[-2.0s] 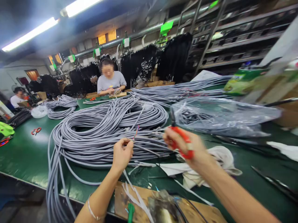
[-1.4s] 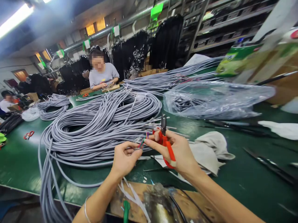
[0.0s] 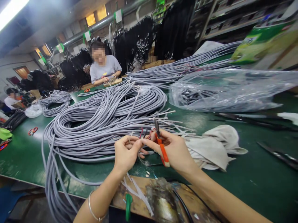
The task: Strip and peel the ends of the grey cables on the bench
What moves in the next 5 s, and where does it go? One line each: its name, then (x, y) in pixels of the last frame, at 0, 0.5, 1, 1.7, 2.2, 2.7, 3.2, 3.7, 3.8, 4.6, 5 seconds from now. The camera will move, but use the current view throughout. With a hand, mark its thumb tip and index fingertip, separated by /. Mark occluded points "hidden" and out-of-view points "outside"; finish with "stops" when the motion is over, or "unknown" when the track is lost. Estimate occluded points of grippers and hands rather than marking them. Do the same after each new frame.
red-handled scissors: (161, 145) (173, 139) (158, 156) (158, 157) (173, 152) (189, 147) (173, 150) stops
grey cable: (139, 142) (140, 145) (132, 143) (133, 140) (136, 142) outside hidden hidden hidden hidden hidden
grey cable: hidden hidden hidden hidden hidden hidden hidden (133, 153) (129, 142) (135, 142) (133, 145)
thin black pick tool: (156, 165) (156, 165) (156, 165) (156, 165) (156, 165) (156, 165) (156, 165) (144, 156) (142, 154) (155, 134) (148, 139)
left hand: (148, 138)/(141, 142) (144, 147)/(142, 146) (131, 144)/(136, 153) (138, 142)/(126, 137) (141, 143)/(130, 142) outside (119, 183)/(125, 176) (129, 153)/(131, 149) (126, 143)/(128, 139) (132, 144)/(134, 145) (131, 146)/(136, 145)
right hand: (140, 142)/(153, 143) (147, 140)/(161, 142) (139, 146)/(150, 150) (142, 146)/(161, 159) (150, 136)/(170, 150) (178, 144)/(185, 146) (155, 166)/(157, 170) (149, 164)/(148, 171) (147, 159)/(145, 165) (138, 132)/(140, 137) (132, 135)/(137, 144)

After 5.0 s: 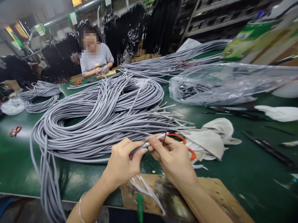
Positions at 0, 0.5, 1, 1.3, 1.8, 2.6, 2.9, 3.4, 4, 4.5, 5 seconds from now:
grey cable: (145, 145) (137, 137) (140, 139) (140, 139) (140, 141) (131, 137) (135, 140) (137, 142) (132, 136) (131, 137) (136, 141)
thin black pick tool: (164, 138) (152, 136) (156, 150) (157, 151) (156, 154) (155, 150) (155, 151) (155, 155) (156, 152) (158, 149) hidden
left hand: (143, 147)/(147, 144) (132, 141)/(137, 136) (135, 142)/(141, 137) (135, 142)/(141, 138) (136, 144)/(140, 139) (131, 138)/(132, 137) (134, 141)/(135, 140) (134, 143)/(139, 144) (130, 139)/(133, 142) (132, 139)/(132, 139) (134, 142)/(138, 143)
right hand: (148, 136)/(148, 143) (145, 142)/(141, 146) (144, 142)/(141, 147) (144, 142)/(141, 149) (146, 144)/(141, 149) (146, 141)/(143, 145) (145, 142)/(143, 147) (144, 146)/(142, 150) (142, 156)/(139, 163) (149, 140)/(146, 143) (146, 144)/(143, 149)

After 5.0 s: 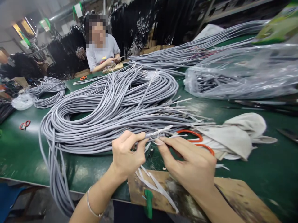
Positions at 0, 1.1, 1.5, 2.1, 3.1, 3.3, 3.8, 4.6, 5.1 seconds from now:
grey cable: (146, 135) (143, 132) (144, 133) (146, 133) (147, 136) (140, 129) (139, 130) (144, 133) (147, 135)
left hand: (144, 136)/(149, 138) (138, 132)/(143, 135) (144, 134)/(144, 136) (145, 135)/(146, 132) (142, 136)/(146, 133) (136, 132)/(139, 128) (134, 132)/(138, 133) (141, 136)/(144, 135) (144, 137)/(146, 138)
right hand: (158, 139)/(155, 144) (156, 137)/(151, 142) (156, 137)/(151, 141) (157, 135)/(154, 143) (151, 154)/(145, 159) (146, 157)/(140, 161) (154, 136)/(149, 140) (156, 137)/(151, 145) (154, 136)/(152, 145)

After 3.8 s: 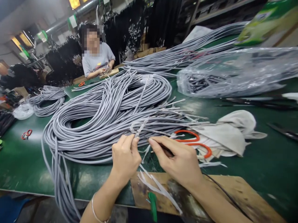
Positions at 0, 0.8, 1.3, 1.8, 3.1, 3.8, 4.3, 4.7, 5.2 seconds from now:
grey cable: (138, 134) (143, 137) (145, 138) (137, 134) (138, 137) (135, 132) (136, 134) (135, 136) (134, 131)
thin black pick tool: (165, 148) (166, 149) (166, 148) hidden hidden (154, 139) (156, 139) (159, 139) (164, 130)
left hand: (133, 136)/(138, 137) (140, 140)/(143, 139) (143, 141)/(145, 141) (135, 138)/(141, 143) (133, 137)/(141, 142) (135, 136)/(137, 132) (136, 135)/(139, 133) (138, 134)/(137, 139) (133, 134)/(135, 130)
right hand: (152, 139)/(147, 143) (154, 140)/(150, 148) (152, 139)/(151, 148) (150, 157)/(147, 163) (147, 154)/(146, 161) (139, 134)/(137, 134) (136, 139)/(136, 141) (142, 135)/(147, 146) (152, 128)/(156, 127)

